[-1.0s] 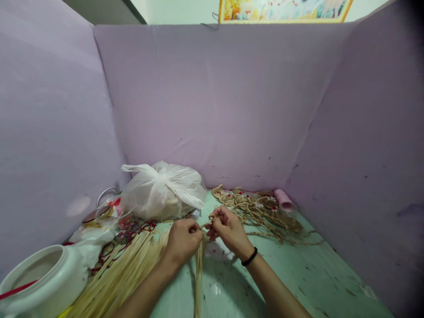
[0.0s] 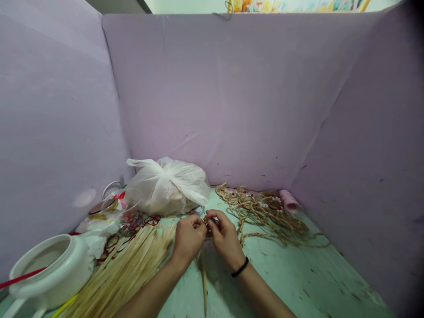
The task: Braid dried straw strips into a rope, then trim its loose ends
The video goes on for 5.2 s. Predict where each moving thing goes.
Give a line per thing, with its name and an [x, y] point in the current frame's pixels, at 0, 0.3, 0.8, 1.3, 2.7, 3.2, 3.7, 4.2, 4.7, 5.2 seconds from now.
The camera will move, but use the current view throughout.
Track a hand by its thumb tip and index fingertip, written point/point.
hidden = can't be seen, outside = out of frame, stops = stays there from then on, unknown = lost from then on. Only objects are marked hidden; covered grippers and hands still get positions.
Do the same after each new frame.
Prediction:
straw braid with loose ends: [206, 228] [207, 226] [205, 224] [204, 224] [214, 220] [214, 221] [215, 222] stops
right hand: [209, 221]/[205, 220] [210, 218]/[211, 216] [205, 226]/[205, 220] [204, 226]/[206, 218] [216, 209]/[213, 210] [221, 220]/[220, 221] [226, 223]/[224, 225] [226, 231]/[220, 233] [218, 225]/[213, 223] [216, 232]/[211, 218]

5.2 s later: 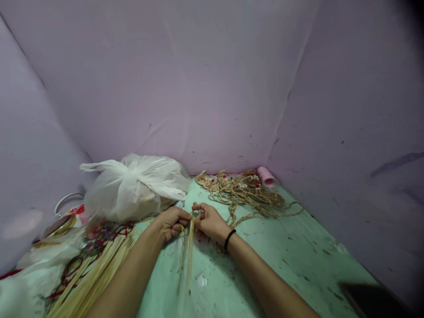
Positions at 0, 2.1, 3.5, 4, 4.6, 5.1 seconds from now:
left hand: [195, 217]/[183, 217] [191, 223]/[191, 229] [194, 223]/[188, 227] [191, 219]/[185, 223] [194, 222]/[189, 227] [192, 223]/[188, 226]
right hand: [195, 226]/[190, 212] [199, 223]/[200, 223] [198, 233]/[194, 239] [201, 227]/[198, 227] [230, 205]/[228, 206] [193, 225]/[193, 225]

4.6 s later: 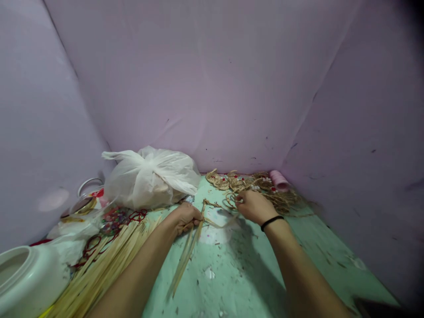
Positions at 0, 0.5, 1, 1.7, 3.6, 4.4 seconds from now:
straw braid with loose ends: [202, 217] [202, 218] [202, 218] [205, 208] [202, 220] [204, 207]
left hand: [204, 217]/[199, 221] [203, 217]/[198, 220] [204, 226]/[201, 229] [209, 230]/[207, 231] [204, 222]/[197, 224] [205, 230]/[203, 229]
right hand: [241, 205]/[239, 205] [203, 219]/[203, 220] [205, 220]/[206, 222] [207, 221]/[209, 222] stops

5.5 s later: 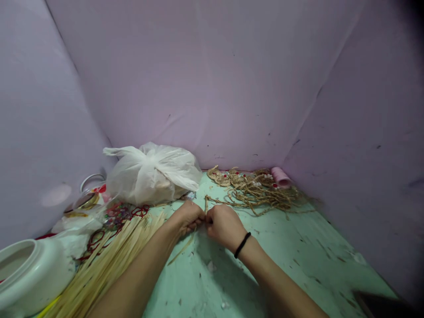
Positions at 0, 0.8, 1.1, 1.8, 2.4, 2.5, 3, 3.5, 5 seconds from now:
dried straw strip: hidden hidden hidden [149, 238] [181, 236] [181, 236] [208, 231] [230, 237] hidden
left hand: [205, 219]/[200, 217] [201, 220]/[198, 225] [163, 213]/[164, 213] [159, 208]/[161, 210] [198, 218]/[198, 223] [199, 220]/[199, 224] [204, 220]/[203, 222] [210, 218]/[205, 219] [203, 221]/[199, 217]
right hand: [212, 226]/[208, 228] [207, 219]/[212, 221] [206, 220]/[211, 222] [206, 220]/[210, 223] [206, 219]/[210, 222] [206, 219]/[209, 221] [206, 218]/[208, 220] [206, 219]/[208, 219] [209, 227]/[205, 232]

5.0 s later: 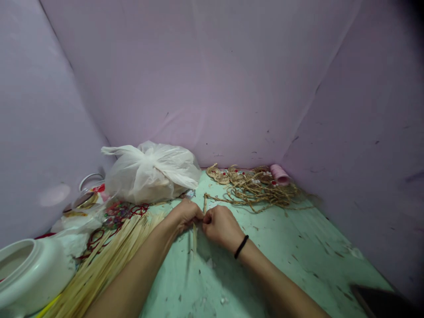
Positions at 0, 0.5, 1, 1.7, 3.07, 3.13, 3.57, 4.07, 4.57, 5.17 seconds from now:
straw braid with loose ends: [204, 216] [202, 215] [202, 216] [202, 216] [204, 205] [207, 210] [203, 216] stops
right hand: [208, 225]/[204, 230] [204, 216]/[206, 218] [216, 237]/[216, 232] [220, 248]/[220, 237] [208, 219]/[210, 220] [206, 217]/[209, 220] [206, 221]/[206, 220] [209, 224]/[207, 231] [206, 219]/[207, 226] [205, 222]/[207, 225]

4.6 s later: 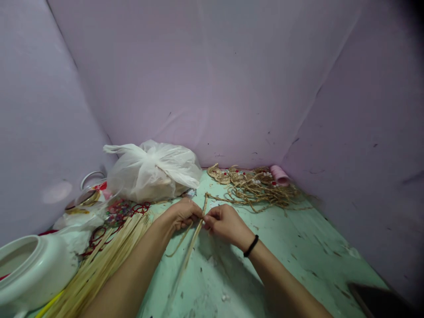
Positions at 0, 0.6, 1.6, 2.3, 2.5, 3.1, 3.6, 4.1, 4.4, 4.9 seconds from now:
dried straw strip: hidden hidden hidden [154, 231] [160, 227] [177, 234] [191, 229] [196, 222] [199, 221] [181, 239]

